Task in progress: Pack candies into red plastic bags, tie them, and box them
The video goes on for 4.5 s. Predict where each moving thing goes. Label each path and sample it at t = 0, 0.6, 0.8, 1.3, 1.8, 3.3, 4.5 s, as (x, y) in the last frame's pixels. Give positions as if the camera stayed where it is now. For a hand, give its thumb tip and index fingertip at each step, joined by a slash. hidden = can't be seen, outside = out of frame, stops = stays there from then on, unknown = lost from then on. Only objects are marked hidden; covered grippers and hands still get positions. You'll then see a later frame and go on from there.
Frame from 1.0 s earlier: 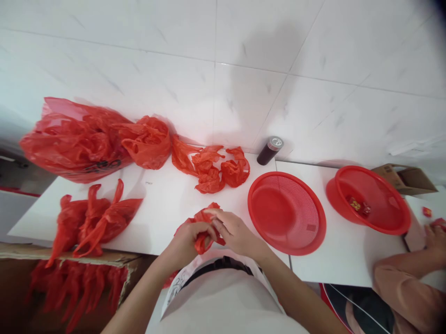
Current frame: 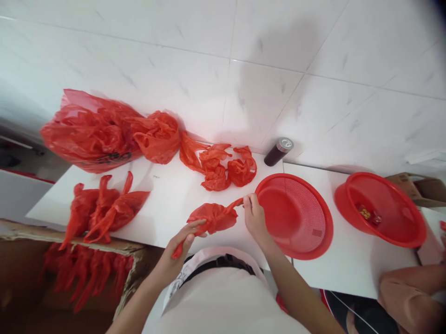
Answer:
red plastic bag: (213, 218) (213, 243) (213, 243) (214, 236) (208, 232) (131, 211) (131, 211)
red plastic bag: (242, 169) (242, 169) (242, 169) (242, 169) (242, 169) (242, 169) (237, 229)
left hand: (193, 236)/(205, 226) (202, 239)/(210, 238) (198, 241)/(203, 248) (186, 253)/(190, 268) (200, 242)/(201, 227) (234, 189)/(234, 180) (229, 202)/(232, 203)
right hand: (243, 200)/(241, 205) (228, 217)/(231, 222) (233, 216)/(234, 219) (235, 207)/(236, 211) (215, 219)/(218, 225) (330, 240)/(337, 246) (249, 224)/(244, 225)

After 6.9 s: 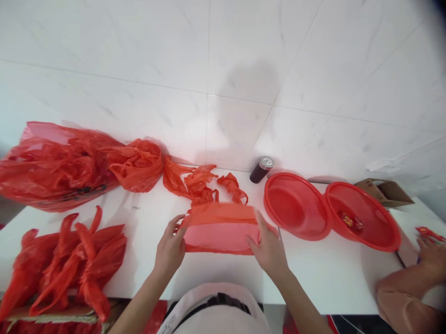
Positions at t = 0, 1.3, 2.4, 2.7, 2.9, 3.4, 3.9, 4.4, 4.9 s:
red plastic bag: (222, 229) (274, 229) (244, 277) (241, 272) (238, 267) (237, 259) (239, 263) (235, 253) (236, 248)
red plastic basket: (297, 206) (300, 201) (349, 212) stops
red plastic basket: (362, 215) (376, 205) (283, 217) stops
handful of wrapped candies: (350, 221) (350, 221) (350, 221) (350, 221) (278, 228) (269, 225) (282, 218) (232, 242) (229, 241)
left hand: (177, 239)/(190, 223) (262, 204)/(265, 192) (208, 270)/(216, 246) (210, 264)/(213, 241) (211, 248)/(204, 234) (208, 253)/(201, 239) (212, 254)/(204, 238) (214, 261)/(217, 236) (215, 246)/(212, 229)
right hand: (251, 237)/(253, 211) (360, 222)/(367, 224) (282, 258)/(286, 244) (286, 240)/(288, 215) (289, 245)/(280, 214) (267, 233)/(268, 215) (281, 214)/(284, 212) (235, 249)/(227, 237) (275, 228)/(274, 221)

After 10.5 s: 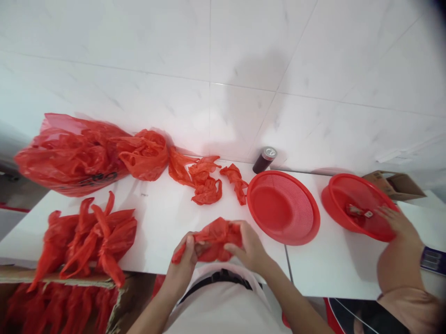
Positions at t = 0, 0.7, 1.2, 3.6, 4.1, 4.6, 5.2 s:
red plastic bag: (217, 239) (216, 263) (220, 253) outside outside outside outside
left hand: (192, 233)/(203, 243) (202, 243)/(202, 257) (189, 244)/(191, 258) outside outside outside outside
right hand: (229, 243)/(233, 230) (231, 244)/(243, 249) (248, 231)/(256, 243) unknown

